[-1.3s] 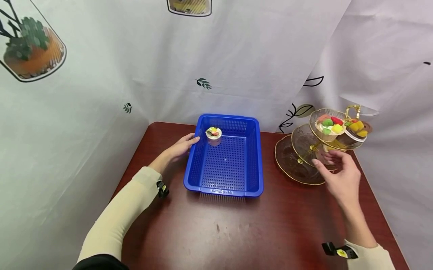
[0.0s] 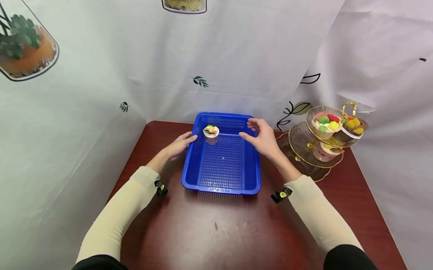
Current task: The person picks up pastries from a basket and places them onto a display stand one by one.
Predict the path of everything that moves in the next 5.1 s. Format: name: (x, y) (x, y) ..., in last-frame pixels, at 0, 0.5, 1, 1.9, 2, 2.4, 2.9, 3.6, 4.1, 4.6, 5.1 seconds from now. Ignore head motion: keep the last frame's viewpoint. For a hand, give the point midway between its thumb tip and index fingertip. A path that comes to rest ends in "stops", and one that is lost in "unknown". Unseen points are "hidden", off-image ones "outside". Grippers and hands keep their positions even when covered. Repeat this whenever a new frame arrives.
purple cupcake with white cream and fruit topping: (211, 133) (211, 133) (211, 133) (211, 134) (211, 134) (211, 134) (211, 135) (210, 135) (208, 134) (219, 129) (234, 130)
right hand: (242, 127) (231, 121) (220, 120) (210, 129) (210, 130) (208, 131) (208, 134) (207, 135) (205, 132) (217, 127) (234, 129)

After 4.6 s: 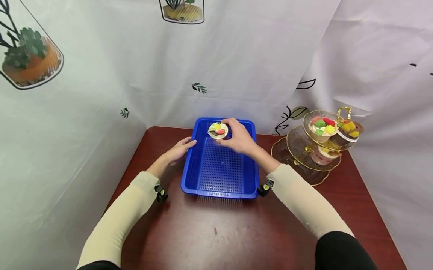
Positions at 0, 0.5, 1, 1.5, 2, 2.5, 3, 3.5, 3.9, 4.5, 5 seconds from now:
purple cupcake with white cream and fruit topping: (218, 133) (233, 134) (262, 135) (283, 146) (298, 149) (303, 148) stops
right hand: (216, 132) (232, 134) (262, 135) (286, 147) (301, 151) (306, 150) stops

